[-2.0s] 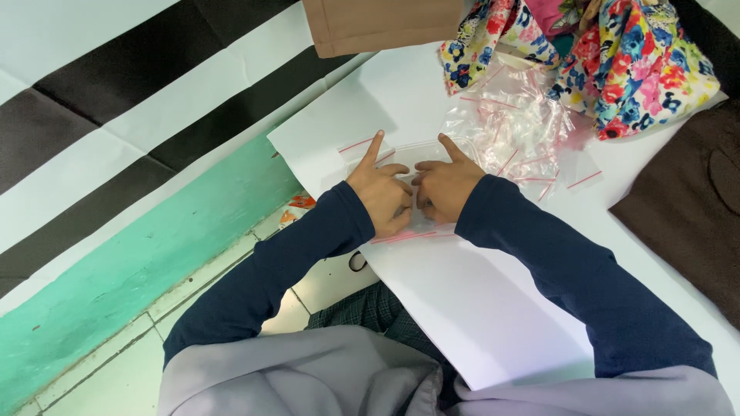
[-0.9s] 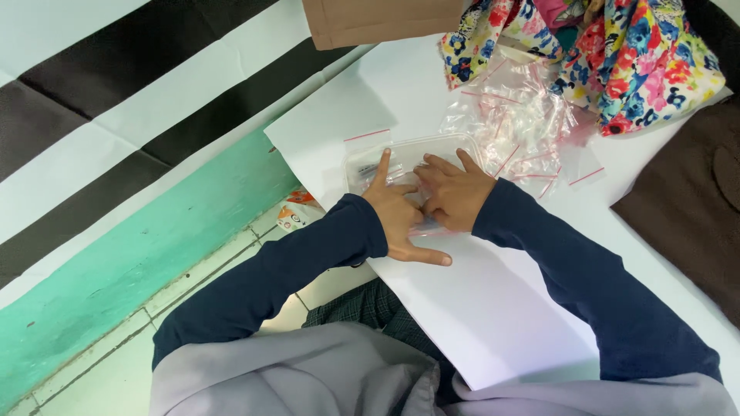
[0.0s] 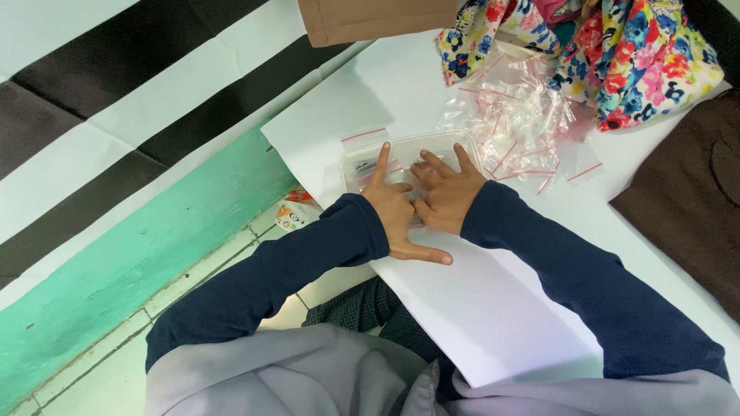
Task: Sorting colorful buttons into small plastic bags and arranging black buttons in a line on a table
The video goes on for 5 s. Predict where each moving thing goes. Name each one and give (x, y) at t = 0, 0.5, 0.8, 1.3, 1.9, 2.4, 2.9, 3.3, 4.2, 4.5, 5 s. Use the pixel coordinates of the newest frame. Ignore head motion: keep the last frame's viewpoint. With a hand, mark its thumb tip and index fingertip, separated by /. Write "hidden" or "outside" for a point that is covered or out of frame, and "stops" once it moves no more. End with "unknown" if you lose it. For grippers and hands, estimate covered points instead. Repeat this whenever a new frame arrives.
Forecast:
clear plastic tub of filled zip bags: (414, 181) (414, 181) (414, 181) (414, 181) (414, 181) (407, 162) (402, 153) (398, 148) stops
small clear zip bag with red seal: (365, 146) (365, 146) (365, 146) (381, 173) hidden hidden hidden hidden hidden hidden hidden
left hand: (449, 264)/(412, 216) (441, 244)/(417, 208) (373, 156)/(352, 115) (379, 187)/(385, 168) (378, 255)/(336, 161) (397, 216)/(317, 162) (395, 211)/(331, 164) (426, 266)/(383, 222) (611, 347)/(634, 303) outside outside
right hand: (418, 207)/(435, 211) (422, 200)/(419, 196) (444, 172)/(432, 148) (449, 171)/(441, 165) (541, 191)/(519, 152) (502, 159)/(466, 133) (494, 141)/(460, 116) (478, 189)/(491, 159) (648, 364)/(683, 341) outside outside

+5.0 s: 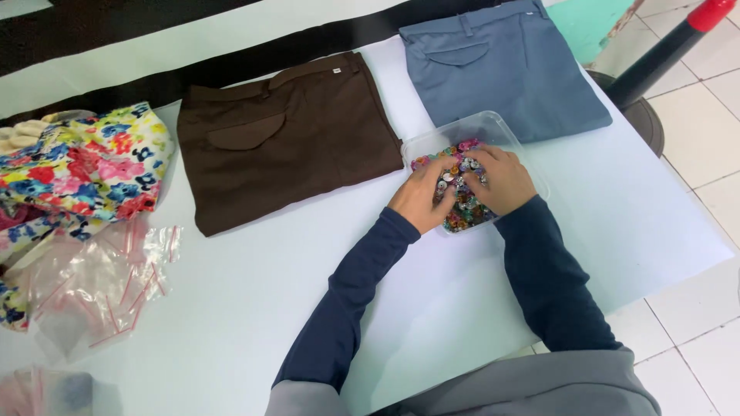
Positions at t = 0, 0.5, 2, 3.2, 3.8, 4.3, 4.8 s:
left hand: (452, 193)/(455, 161) (452, 201)/(442, 165) (461, 183)/(454, 163) (459, 200)/(459, 182) (453, 180)/(449, 167) (455, 196)/(455, 192) (457, 180)/(458, 168)
right hand: (465, 177)/(465, 155) (463, 181)/(460, 154) (487, 152)/(479, 148) (468, 171)/(456, 150) (471, 170)/(471, 179) (464, 179)/(454, 168) (485, 159)/(475, 148)

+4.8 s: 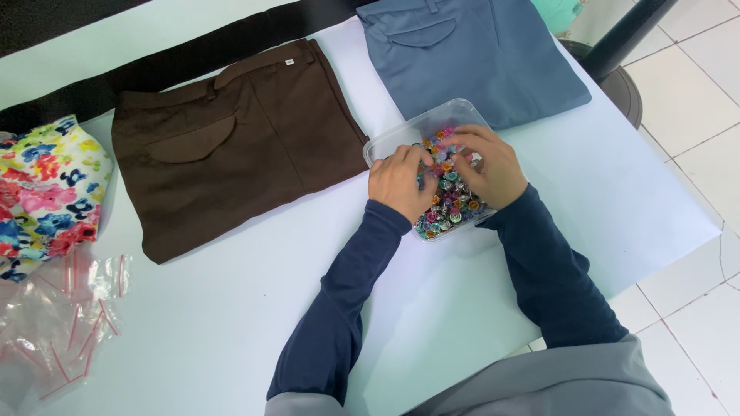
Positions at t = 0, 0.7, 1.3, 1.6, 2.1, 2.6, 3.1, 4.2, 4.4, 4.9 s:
small black button: hidden hidden (425, 150) (365, 222) (317, 238) (317, 235) hidden (316, 234) stops
left hand: (427, 179)/(427, 166) (432, 177)/(431, 173) (425, 155)/(418, 147) (364, 225)/(360, 225) (313, 245)/(311, 236) (313, 243)/(305, 229) (315, 248)/(311, 235) (411, 177)/(411, 174) (420, 183)/(416, 173) (429, 178)/(427, 150)
right hand: (456, 154)/(443, 142) (453, 172)/(446, 168) (439, 155)/(439, 145) (384, 252)/(376, 250) (318, 253)/(309, 238) (312, 247)/(306, 235) (329, 264)/(324, 259) (431, 179)/(429, 166) (431, 177)/(429, 165) (428, 163)/(427, 126)

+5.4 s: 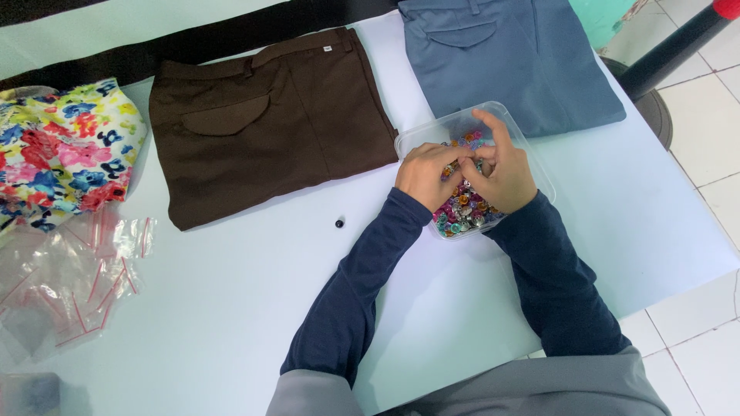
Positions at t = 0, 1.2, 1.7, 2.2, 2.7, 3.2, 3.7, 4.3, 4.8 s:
small black button: (468, 156) (324, 233) (322, 227) stops
left hand: (459, 172)/(470, 152) (327, 239)/(328, 228) (321, 234)/(323, 221) (322, 233)/(326, 219) (322, 237)/(320, 216) (430, 211)/(436, 193) (441, 166)/(441, 159) (446, 177)/(449, 152) (453, 172)/(454, 161)
right hand: (467, 162)/(476, 114) (348, 242)/(339, 223) (340, 228)/(337, 219) (342, 227)/(338, 219) (344, 236)/(337, 217) (443, 177)/(439, 168) (447, 191)/(445, 183) (454, 179)/(454, 157) (453, 161)/(462, 165)

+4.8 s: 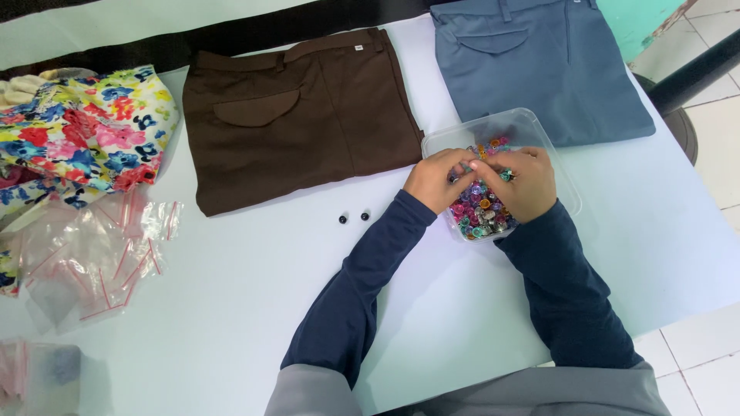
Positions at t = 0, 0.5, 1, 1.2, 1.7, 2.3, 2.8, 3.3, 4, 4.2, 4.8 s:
small black button: (472, 163) (404, 220) (314, 231) (323, 223) stops
left hand: (473, 174)/(475, 163) (406, 222)/(408, 218) (313, 237)/(314, 227) (320, 231)/(318, 210) (326, 232)/(323, 218) (327, 234)/(320, 211) (348, 251)/(341, 232) (498, 207)/(499, 177) (469, 190)/(469, 183) (477, 183)/(478, 171) (485, 166)/(490, 146)
right hand: (474, 163)/(483, 168) (414, 240)/(416, 224) (366, 243)/(359, 219) (351, 232)/(348, 204) (349, 226)/(346, 216) (351, 228)/(345, 204) (381, 250)/(379, 239) (534, 155)/(510, 144) (494, 189)/(493, 180) (502, 168)/(498, 155) (521, 150)/(510, 139)

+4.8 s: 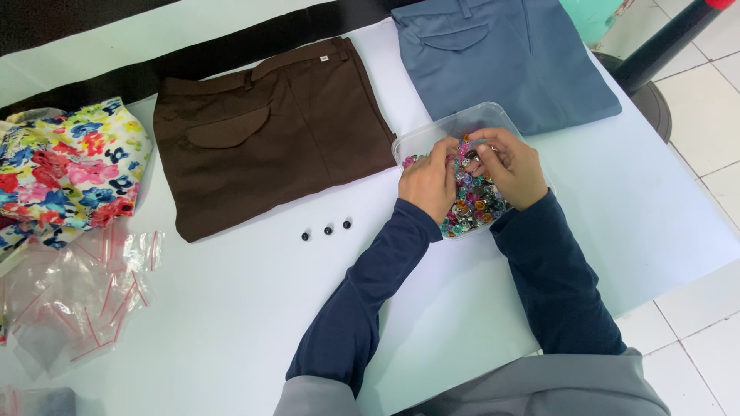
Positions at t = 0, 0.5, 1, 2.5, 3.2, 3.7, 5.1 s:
left hand: (452, 165)/(454, 145) (447, 165)/(453, 143) (459, 171)/(452, 138) (453, 183)/(459, 156) (461, 216)/(458, 183) (455, 207)/(446, 200) (428, 166)/(432, 157)
right hand: (483, 146)/(472, 136) (490, 143)/(479, 129) (500, 133)/(484, 129) (489, 149)/(471, 167) (474, 162)/(472, 195) (488, 151)/(479, 182) (468, 181)/(473, 171)

